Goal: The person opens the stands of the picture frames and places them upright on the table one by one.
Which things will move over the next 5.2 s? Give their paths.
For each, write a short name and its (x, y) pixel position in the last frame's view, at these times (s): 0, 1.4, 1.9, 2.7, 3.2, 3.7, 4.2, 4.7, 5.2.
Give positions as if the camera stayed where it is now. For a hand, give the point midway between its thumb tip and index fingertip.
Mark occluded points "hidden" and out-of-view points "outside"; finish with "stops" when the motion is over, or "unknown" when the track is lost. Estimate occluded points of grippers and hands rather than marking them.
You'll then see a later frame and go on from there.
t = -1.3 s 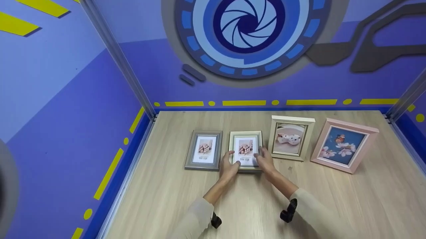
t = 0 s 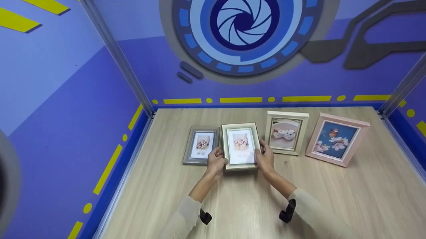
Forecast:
shiny champagne-gold picture frame: (241, 146) (246, 149) (249, 152) (255, 157) (259, 157) stops
left hand: (226, 157) (233, 160) (246, 163) (259, 168) (259, 168) (257, 173) (257, 174) (254, 173) (247, 168)
right hand: (260, 146) (263, 149) (260, 152) (259, 158) (257, 159) (256, 159) (256, 160) (256, 161) (260, 161)

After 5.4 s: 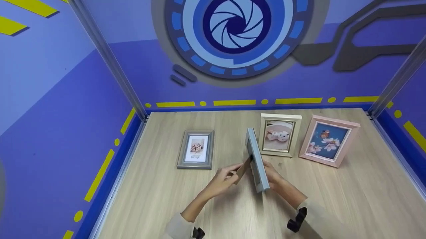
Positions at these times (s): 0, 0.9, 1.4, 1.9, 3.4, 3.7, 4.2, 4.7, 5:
shiny champagne-gold picture frame: (257, 160) (250, 161) (243, 158) (239, 155) (235, 136) stops
left hand: (242, 171) (245, 167) (234, 165) (225, 164) (221, 144) (221, 145) (223, 145) (214, 148) (196, 152)
right hand: (254, 164) (256, 162) (258, 158) (259, 154) (255, 143) (255, 145) (256, 148) (252, 161) (233, 170)

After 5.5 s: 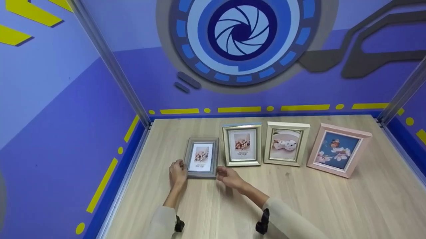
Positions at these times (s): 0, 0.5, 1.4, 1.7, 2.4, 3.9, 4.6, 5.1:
gray picture frame: (202, 157) (200, 158) (201, 164) (200, 164) (199, 160) (253, 167) (262, 171) (270, 177)
left hand: (187, 165) (188, 168) (188, 174) (187, 175) (186, 173) (235, 177) (255, 183) (267, 189)
right hand: (219, 175) (214, 172) (220, 169) (220, 168) (220, 164) (272, 171) (274, 178) (269, 179)

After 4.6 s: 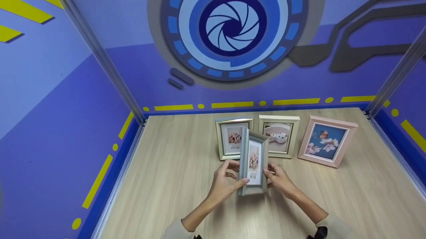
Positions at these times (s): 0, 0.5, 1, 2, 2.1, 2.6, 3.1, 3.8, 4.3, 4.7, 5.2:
gray picture frame: (254, 162) (261, 167) (266, 167) (268, 170) (271, 172) (269, 171) (266, 170) (256, 172) (248, 169) (232, 166) (207, 162)
left hand: (247, 174) (258, 179) (265, 183) (253, 183) (250, 182) (248, 179) (244, 178) (248, 182) (237, 180) (218, 177) (195, 173)
right hand: (266, 170) (261, 171) (259, 176) (262, 173) (262, 174) (262, 176) (264, 174) (266, 171) (262, 169) (253, 165) (229, 163)

